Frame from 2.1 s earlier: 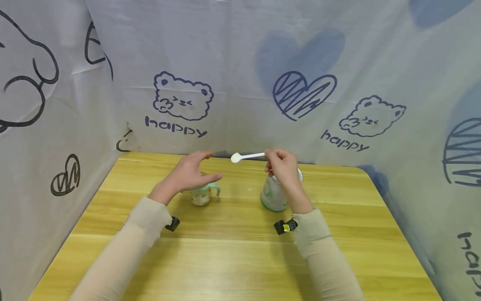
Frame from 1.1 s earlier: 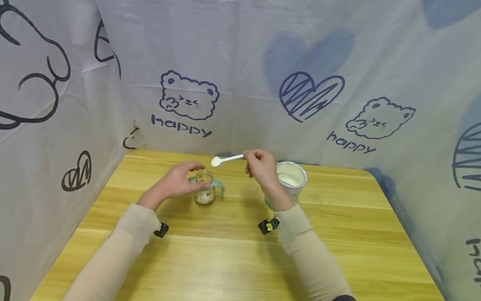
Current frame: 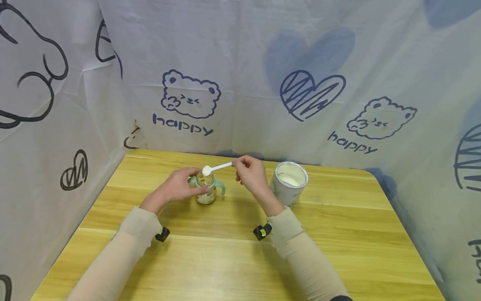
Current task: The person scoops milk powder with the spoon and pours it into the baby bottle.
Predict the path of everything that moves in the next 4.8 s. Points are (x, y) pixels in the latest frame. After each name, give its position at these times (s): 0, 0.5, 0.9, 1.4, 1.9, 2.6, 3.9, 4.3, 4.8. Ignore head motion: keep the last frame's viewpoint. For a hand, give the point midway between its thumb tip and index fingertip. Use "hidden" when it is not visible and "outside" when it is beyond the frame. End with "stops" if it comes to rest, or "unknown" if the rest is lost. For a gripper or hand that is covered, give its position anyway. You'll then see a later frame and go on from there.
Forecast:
right hand: (231, 162) (229, 162) (227, 165) (226, 166) (224, 168) (222, 172) (222, 178) (222, 178) (225, 172)

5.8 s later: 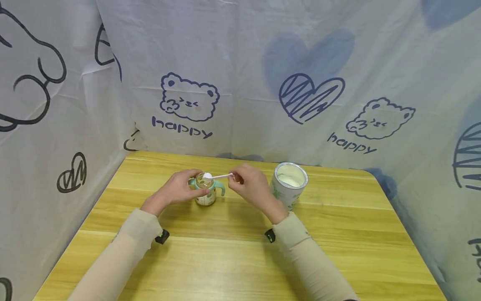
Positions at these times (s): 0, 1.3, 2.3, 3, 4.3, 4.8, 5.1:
white plastic measuring spoon: (216, 176) (211, 178) (213, 180) (217, 173) (261, 159) (283, 160) (291, 163)
left hand: (208, 181) (208, 181) (207, 181) (207, 180) (233, 166) (254, 163) (263, 163)
right hand: (230, 175) (223, 181) (225, 182) (229, 173) (275, 159) (298, 161) (305, 165)

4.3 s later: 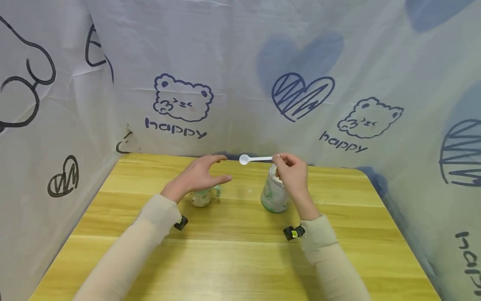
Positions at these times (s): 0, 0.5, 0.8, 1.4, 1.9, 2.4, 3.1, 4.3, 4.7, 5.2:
white plastic measuring spoon: (256, 159) (277, 159) (286, 162) (293, 170) (295, 174) (293, 177) (288, 176) (286, 179) (287, 179) (290, 177)
left hand: (228, 166) (248, 163) (257, 163) (272, 166) (274, 167) (276, 169) stops
right hand: (270, 158) (292, 160) (299, 164) (307, 170) (307, 175) (302, 176) (292, 176) (286, 182) (288, 182) (293, 178)

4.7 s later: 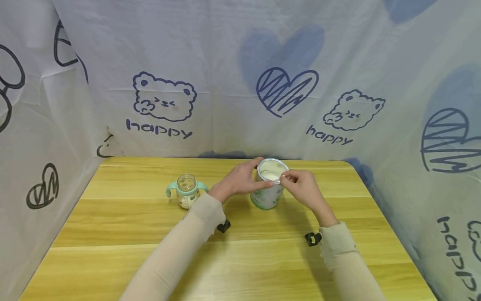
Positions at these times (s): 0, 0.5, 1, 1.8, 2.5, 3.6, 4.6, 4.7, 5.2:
white plastic measuring spoon: (276, 176) (278, 174) (280, 172) (278, 170) (279, 171) (280, 165) (255, 161) (252, 161) (239, 162)
left hand: (266, 169) (266, 170) (267, 170) (267, 170) (266, 169) (261, 169) (227, 166) (223, 166) (208, 170)
right hand: (277, 179) (281, 174) (287, 171) (284, 169) (288, 168) (292, 164) (269, 160) (267, 160) (254, 160)

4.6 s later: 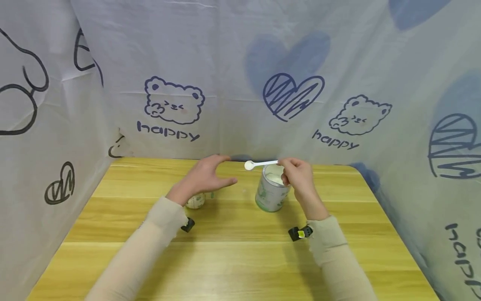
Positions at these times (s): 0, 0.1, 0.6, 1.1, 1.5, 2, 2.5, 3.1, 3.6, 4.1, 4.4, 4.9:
white plastic measuring spoon: (260, 164) (258, 164) (244, 164) (232, 166) (224, 166) (215, 169) (210, 173) (204, 175) (202, 175) (201, 177) stops
left hand: (233, 168) (229, 168) (215, 171) (202, 174) (197, 177) (194, 181) stops
right hand: (274, 163) (272, 163) (259, 163) (247, 164) (239, 164) (230, 166) (225, 168) (218, 169) (213, 171) (211, 176) (209, 179) (209, 182)

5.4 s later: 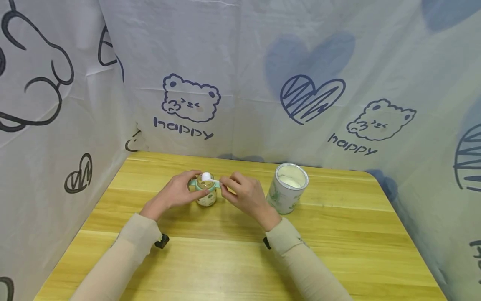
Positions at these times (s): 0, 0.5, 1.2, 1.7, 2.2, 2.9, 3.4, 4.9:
white plastic measuring spoon: (213, 180) (213, 182) (216, 175) (223, 171) (244, 161) (269, 160) (282, 161) (301, 173)
left hand: (207, 180) (207, 181) (206, 180) (207, 180) (217, 171) (236, 167) (251, 166) (279, 174)
right hand: (221, 182) (223, 185) (230, 174) (239, 168) (260, 160) (284, 161) (296, 163) (315, 175)

